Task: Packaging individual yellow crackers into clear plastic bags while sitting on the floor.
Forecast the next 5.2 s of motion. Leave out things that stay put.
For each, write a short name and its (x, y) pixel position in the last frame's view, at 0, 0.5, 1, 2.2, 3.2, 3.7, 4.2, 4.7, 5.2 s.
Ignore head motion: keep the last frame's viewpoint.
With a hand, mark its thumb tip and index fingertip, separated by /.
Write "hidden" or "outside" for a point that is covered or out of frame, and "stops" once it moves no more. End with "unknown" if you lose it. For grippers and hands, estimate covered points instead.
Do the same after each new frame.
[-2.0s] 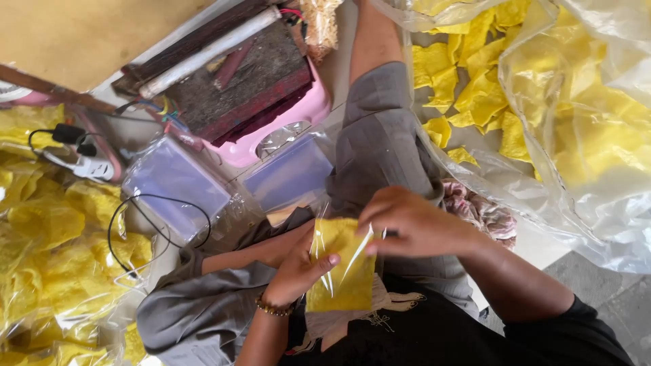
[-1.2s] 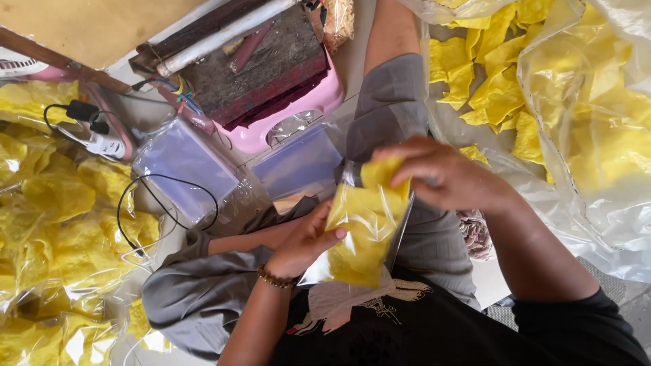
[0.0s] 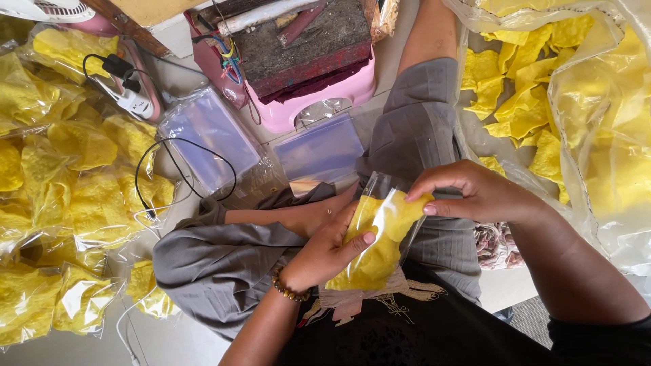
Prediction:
small clear plastic bag with yellow crackers: (376, 236) (360, 242) (352, 216) (381, 232) (406, 217) (384, 211) (375, 203) (364, 195) (341, 103)
small yellow cracker piece: (403, 211) (370, 221) hidden hidden hidden hidden hidden hidden hidden
left hand: (372, 232)/(371, 200) (379, 241)/(368, 185) (347, 189)/(347, 178) (380, 223)/(372, 183) (403, 213)/(399, 171) (367, 195)/(377, 187) (339, 183)/(342, 174) (315, 186)/(325, 174) (295, 100)/(295, 104)
right hand: (424, 205)/(406, 201) (382, 233)/(366, 223) (379, 167)/(380, 141) (390, 215)/(387, 209) (437, 188)/(429, 186) (430, 179)/(419, 160) (417, 174)/(412, 175) (422, 187)/(417, 186) (379, 65)/(378, 68)

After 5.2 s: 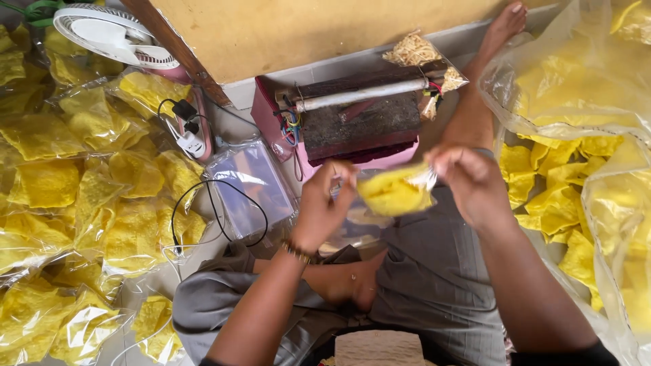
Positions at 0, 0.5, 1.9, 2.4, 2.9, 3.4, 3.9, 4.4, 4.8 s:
small clear plastic bag with yellow crackers: (395, 190) (369, 148) (367, 302) (323, 305) hidden hidden hidden hidden hidden
small clear plastic bag: hidden hidden hidden hidden hidden (356, 212) (342, 222) (354, 247) (336, 258)
left hand: (353, 181)/(352, 183) (325, 112)/(327, 116) (350, 320)/(335, 271) (267, 291)/(260, 278) (300, 228)/(303, 218) (346, 238)/(323, 215) (320, 223)/(308, 202) (342, 223)/(343, 217) (317, 248)/(320, 232)
right hand: (433, 163)/(433, 165) (402, 97)/(402, 100) (386, 332)/(383, 282) (375, 346)/(361, 291) (539, 222)/(551, 213) (633, 226)/outside (554, 247)/(565, 230) (507, 298)/(516, 306) (542, 264)/(537, 260)

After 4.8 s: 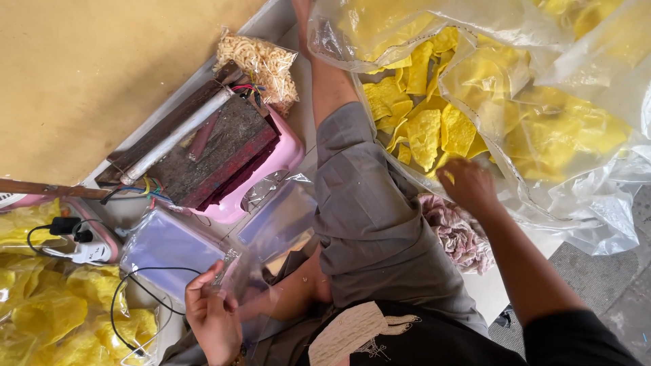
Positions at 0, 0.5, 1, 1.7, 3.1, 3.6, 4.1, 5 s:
small clear plastic bag: (244, 290) (223, 326) (264, 300) (280, 267) (327, 290) (328, 281) (321, 288) (331, 281)
yellow rectangular cracker: (458, 130) (449, 113) (287, 238) (293, 262) hidden hidden hidden hidden
long yellow cracker: hidden hidden hidden hidden (319, 257) (320, 280) (317, 290) (324, 281)
left hand: (222, 291)/(214, 277) (169, 322)/(174, 324) (230, 293)/(228, 274) (318, 302)/(282, 276) (324, 317)/(299, 269) (349, 321)/(307, 265) (318, 285)/(313, 264) (319, 260)/(310, 230)
right hand: (439, 177)/(436, 175) (472, 142)/(472, 122) (358, 239)/(341, 220) (302, 268)/(300, 267) (332, 217)/(314, 209) (319, 238)/(302, 240) (316, 261)/(293, 255) (314, 257)/(292, 242)

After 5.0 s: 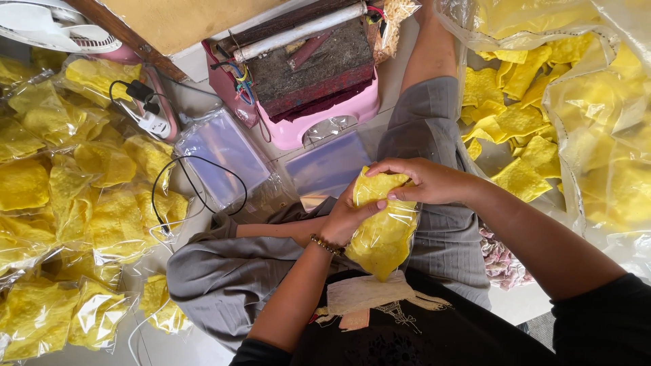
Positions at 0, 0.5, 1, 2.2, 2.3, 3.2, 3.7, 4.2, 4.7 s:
small clear plastic bag: (384, 226) (376, 233) (372, 228) (379, 231) (375, 236) (361, 246) (352, 249) (357, 234) (349, 220)
long yellow cracker: (384, 222) (377, 231) (372, 228) (379, 231) (375, 236) (363, 248) (355, 254) (362, 241) (353, 228)
left hand: (385, 202)/(382, 173) (372, 203)/(375, 188) (357, 230)/(351, 187) (377, 249)/(361, 197) (374, 245)/(361, 203) (358, 214)/(362, 198) (353, 217)/(359, 205) (325, 200)/(341, 183) (307, 195)/(322, 185)
right hand: (388, 194)/(369, 175) (384, 182)/(377, 185) (394, 180)/(389, 180) (394, 189)/(384, 190) (393, 200)/(384, 204) (381, 211)/(381, 216) (380, 213)/(383, 217) (392, 189)/(382, 180) (394, 194)/(396, 195)

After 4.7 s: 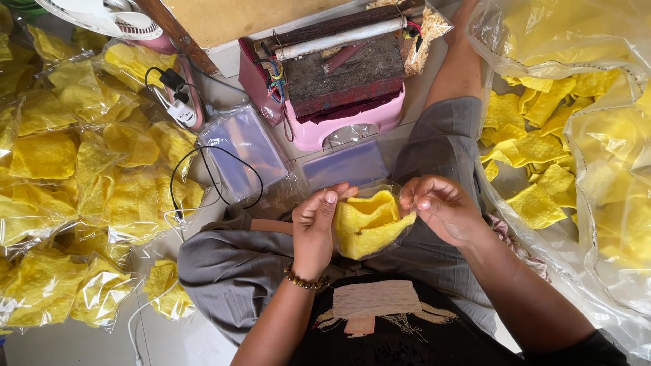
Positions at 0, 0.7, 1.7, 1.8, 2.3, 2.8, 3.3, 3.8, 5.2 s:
small clear plastic bag: (371, 222) (379, 220) (376, 160) (376, 133) (348, 93) (348, 91) (353, 121) (360, 209) hidden
long yellow cracker: (374, 230) (381, 225) (377, 159) (379, 135) (354, 97) (354, 95) (355, 118) (358, 215) hidden
left hand: (333, 193)/(348, 185) (332, 190)/(337, 200) (333, 158)/(335, 160) (332, 127)/(333, 132) (302, 61)/(304, 64) (302, 59)/(303, 59) (329, 131)/(333, 134) (281, 212)/(286, 212) (7, 244)/(14, 200)
right hand: (417, 201)/(419, 203) (427, 191)/(437, 199) (417, 147)/(414, 148) (416, 107)/(414, 112) (379, 40)/(380, 42) (378, 37)/(381, 39) (363, 118)/(357, 106) (432, 164)/(425, 167) (375, 197)/(380, 157)

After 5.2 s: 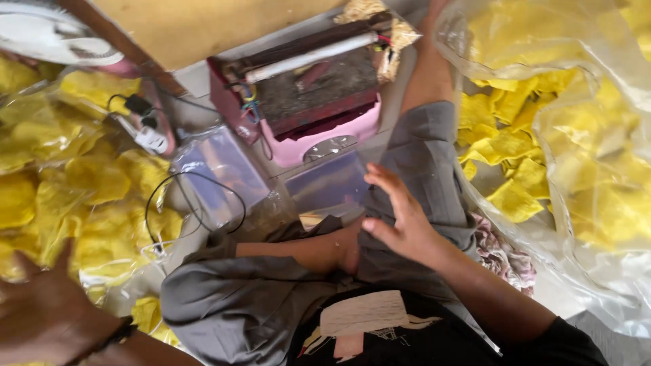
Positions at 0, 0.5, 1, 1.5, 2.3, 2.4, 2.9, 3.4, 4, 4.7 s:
small clear plastic bag: hidden hidden (332, 184) (314, 201) (297, 226) (305, 238) (359, 269) (347, 256) (337, 251) (318, 211)
large curled yellow cracker: hidden hidden hidden (530, 161) (537, 149) (537, 153) (424, 200) (399, 207) (392, 221) (395, 234)
left hand: outside (309, 186)/(306, 186) (316, 204)/(303, 188) (289, 198)/(288, 197) (265, 203)/(267, 196) (278, 207)/(283, 208) (358, 227)/(373, 231) (340, 234)/(342, 224) (335, 230)/(340, 220) (356, 230)/(363, 192)
right hand: (366, 220)/(366, 179) (528, 157)/(543, 142) (519, 143)/(554, 115) (543, 172)/(537, 160) (543, 157)/(562, 178) (556, 164)/(573, 184) (447, 224)/(453, 197) (445, 206)/(427, 189) (419, 248)/(408, 216) (419, 251)/(397, 237)

